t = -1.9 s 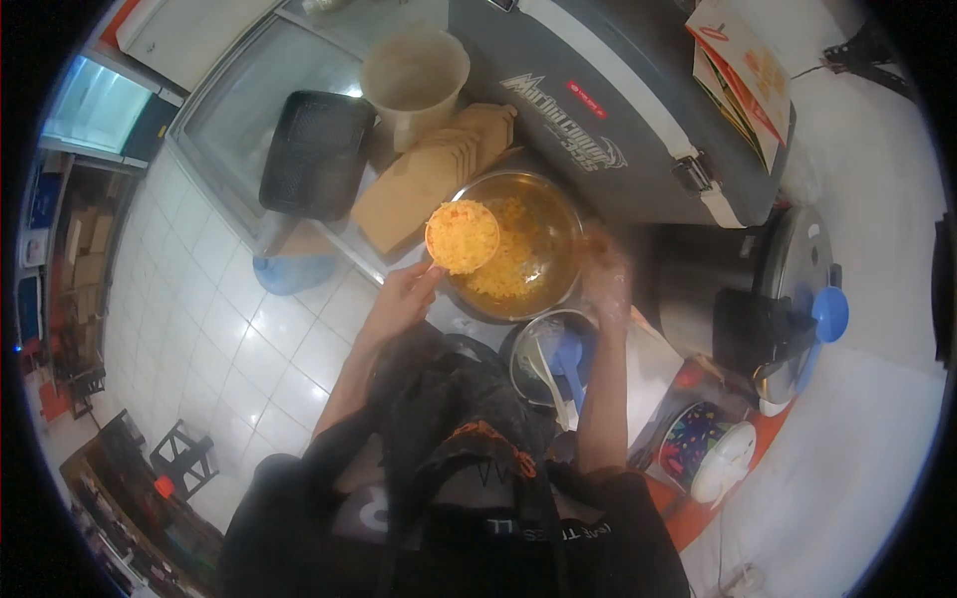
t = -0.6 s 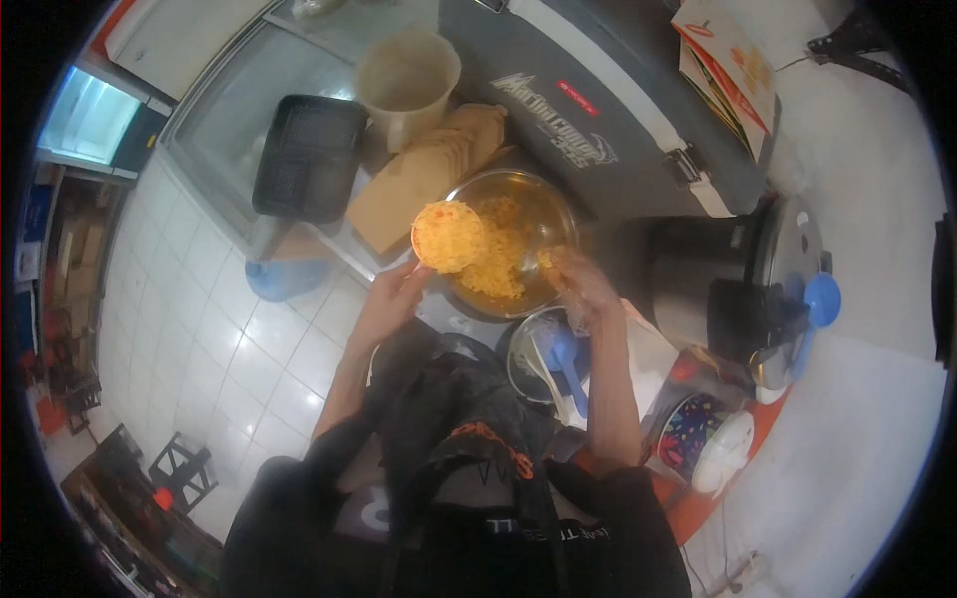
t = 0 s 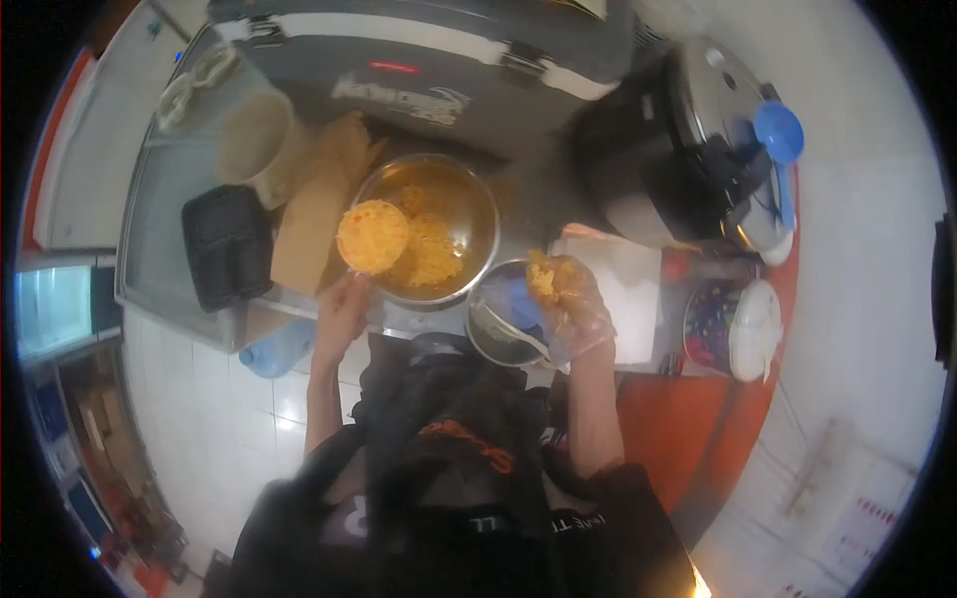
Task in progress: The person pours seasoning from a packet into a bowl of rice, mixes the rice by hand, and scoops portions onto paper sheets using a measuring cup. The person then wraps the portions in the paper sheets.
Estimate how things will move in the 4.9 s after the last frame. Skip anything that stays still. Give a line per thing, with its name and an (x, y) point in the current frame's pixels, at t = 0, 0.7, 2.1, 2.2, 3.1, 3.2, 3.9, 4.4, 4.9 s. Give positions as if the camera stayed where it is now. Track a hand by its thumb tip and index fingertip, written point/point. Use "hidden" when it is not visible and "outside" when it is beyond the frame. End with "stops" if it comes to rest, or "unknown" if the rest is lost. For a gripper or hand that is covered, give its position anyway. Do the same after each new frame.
pink measuring scoop: (372, 239) (397, 232) (373, 250) (370, 251) (648, 324) (670, 333) (624, 305) (624, 305) (610, 304)
round portion of yellow rice: (372, 235) (399, 228) (375, 248) (373, 247) (671, 329) (692, 339) hidden hidden hidden
left hand: (365, 276)/(375, 285) (391, 270)/(397, 280) (368, 288)/(375, 300) (365, 289)/(374, 296) (626, 356)/(618, 370) (653, 364)/(647, 375) (604, 344)/(613, 310) (621, 335)/(614, 307) (609, 338)/(598, 322)
right hand: (559, 272)/(544, 263) (706, 418)/(704, 403) (740, 348)/(702, 288) (720, 325)/(663, 266) (745, 391)/(735, 357) (751, 390)/(738, 360) (752, 380)/(734, 356) (755, 377)/(733, 355) (753, 367)/(731, 346)

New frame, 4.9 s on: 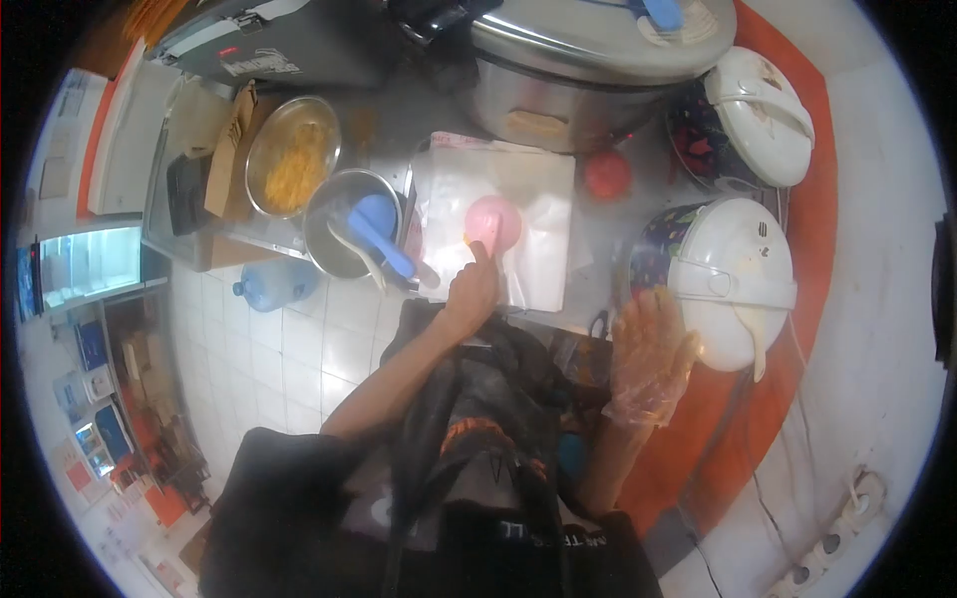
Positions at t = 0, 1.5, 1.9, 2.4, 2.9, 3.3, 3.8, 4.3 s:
pink measuring scoop: (492, 226) (212, 226) (230, 190) (228, 189) (223, 194) (250, 168) (258, 172) (246, 173)
left hand: (491, 269)/(474, 247) (216, 256)/(227, 242) (232, 210)/(244, 203) (230, 206)/(244, 198) (225, 212)/(238, 206) (246, 193)/(255, 193) (253, 199)/(263, 194) (243, 198)/(252, 192)
right hand: (700, 338)/(664, 294) (286, 173)/(309, 155) (257, 179)/(283, 146) (268, 193)/(280, 177) (283, 183)/(295, 178) (230, 144)/(261, 128) (214, 150)/(233, 154) (287, 187)/(292, 176)

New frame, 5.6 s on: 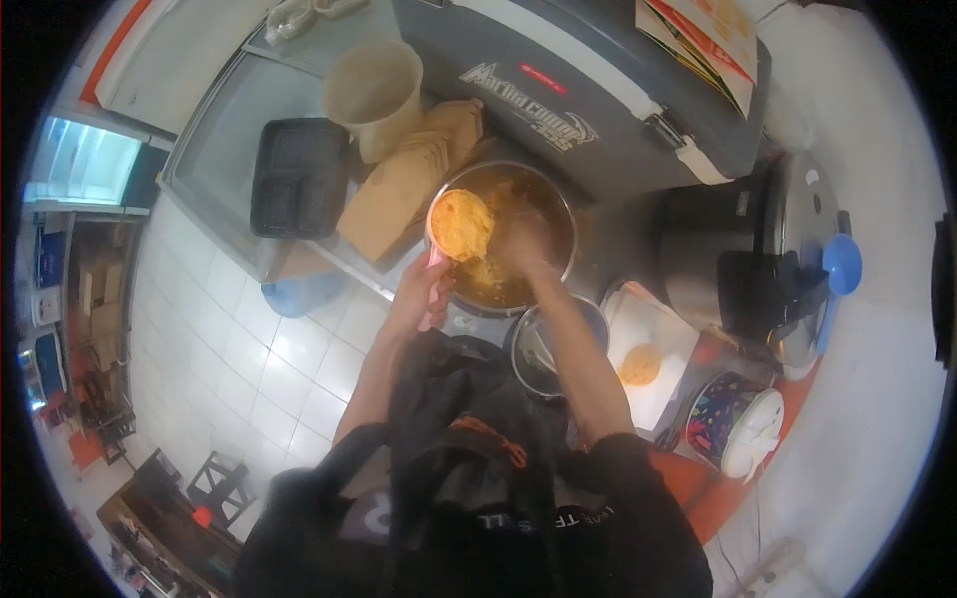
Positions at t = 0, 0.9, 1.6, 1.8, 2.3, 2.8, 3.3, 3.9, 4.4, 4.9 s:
pink measuring scoop: (458, 227) (461, 228) (480, 242) (480, 243) (485, 242) (479, 248) (476, 248) (437, 244) (434, 236) (472, 238)
left hand: (446, 262)/(452, 258) (450, 262)/(456, 262) (474, 276)/(479, 276) (476, 281)/(481, 283) (469, 279)/(473, 281) (468, 284)/(475, 270) (462, 283)/(468, 273) (426, 280)/(434, 275) (424, 273)/(431, 267) (460, 279)/(469, 274)
right hand: (491, 235)/(503, 229) (509, 253)/(514, 242) (499, 267)/(501, 264) (492, 258)/(497, 262) (537, 246)/(538, 235) (484, 255)/(497, 230) (511, 251)/(515, 250) (481, 244)/(493, 224) (492, 277)/(497, 266) (468, 282)/(469, 260)

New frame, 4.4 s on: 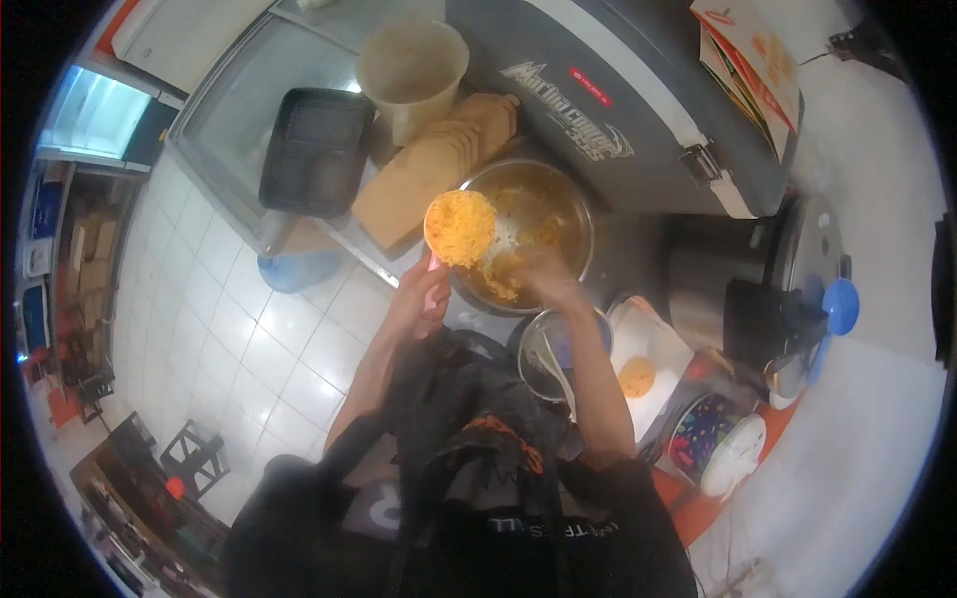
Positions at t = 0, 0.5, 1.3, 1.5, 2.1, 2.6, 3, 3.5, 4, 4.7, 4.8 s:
pink measuring scoop: (458, 230) (494, 237) (491, 244) (494, 236) (493, 250) (506, 248) (512, 244) (510, 225) stops
left hand: (444, 267)/(451, 262) (477, 277)/(486, 273) (482, 284)/(491, 279) (478, 275)/(488, 271) (477, 280)/(486, 280) (489, 269)/(493, 263) (497, 257)/(488, 257) (584, 387)/(590, 346) (649, 444)/(656, 437) (618, 481)/(615, 475) (610, 481)/(606, 473)
right hand: (507, 277)/(512, 266) (489, 282)/(491, 259) (515, 284)/(510, 259) (491, 303)/(483, 278) (514, 256)/(518, 233) (638, 271)/(587, 245) unknown

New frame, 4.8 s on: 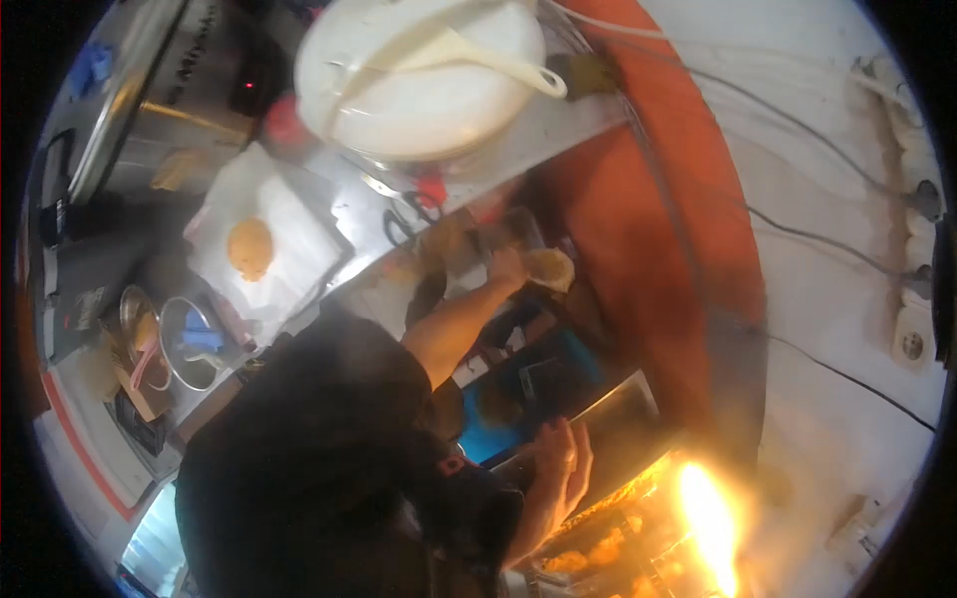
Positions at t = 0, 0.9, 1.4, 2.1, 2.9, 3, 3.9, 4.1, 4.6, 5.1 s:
white wrapping paper sheet: (260, 244) (260, 244) (260, 244) (251, 243) (269, 257) (273, 256) (259, 256) (258, 258) (281, 249) (272, 253)
left hand: (529, 260)/(517, 259) (275, 341)/(267, 331) (234, 354)/(222, 347) (263, 323)/(256, 314) (261, 305)/(243, 288) (272, 297)/(248, 273) (274, 297)/(247, 271) (264, 303)/(241, 278) (255, 284)/(242, 269) (255, 284)/(245, 273)
right hand: (576, 444)/(577, 426) (302, 315)/(282, 290) (304, 292)/(287, 280) (279, 271)/(273, 260) (255, 232)/(265, 221) (256, 230)/(266, 219) (236, 261)/(229, 260) (243, 264)/(235, 263) (257, 223)/(245, 220) (233, 254)/(208, 241)

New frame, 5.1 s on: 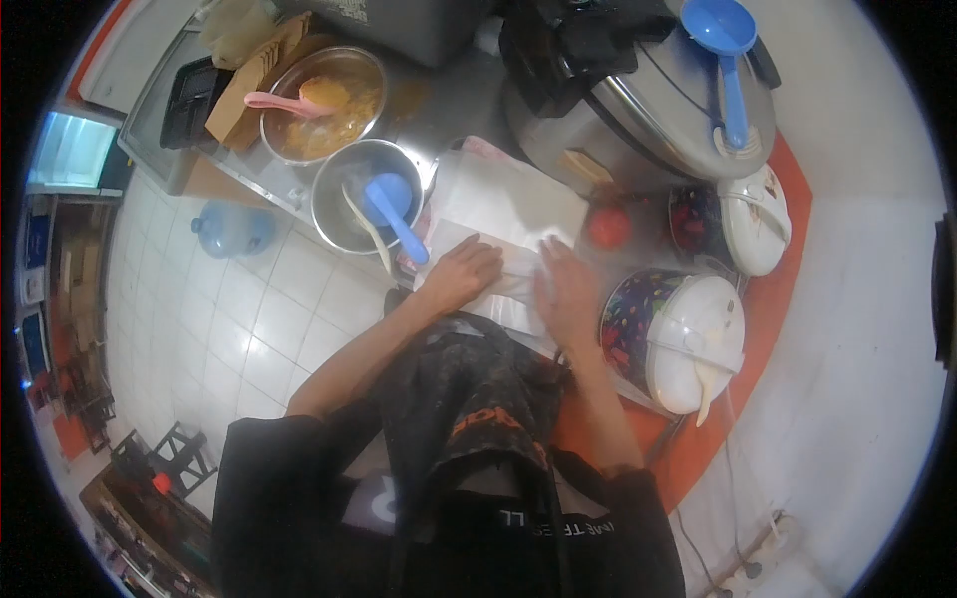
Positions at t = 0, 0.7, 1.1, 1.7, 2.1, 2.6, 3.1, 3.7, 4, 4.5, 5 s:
left hand: (494, 278)/(499, 263) (485, 273)/(491, 259) (479, 277)/(489, 264) (471, 286)/(484, 261) (443, 287)/(469, 262) (457, 264)/(463, 245) (466, 259)/(466, 246) (460, 274)/(468, 259) (458, 274)/(466, 261) (457, 270)/(464, 257) (481, 271)/(486, 259)
right hand: (542, 277)/(546, 247) (525, 295)/(526, 279) (543, 266)/(551, 262) (512, 301)/(518, 271) (533, 306)/(525, 286) (526, 278)/(531, 256) (525, 272)/(529, 261) (505, 263)/(530, 261) (476, 249)/(497, 256) (465, 243)/(516, 241) (522, 259)/(516, 247)

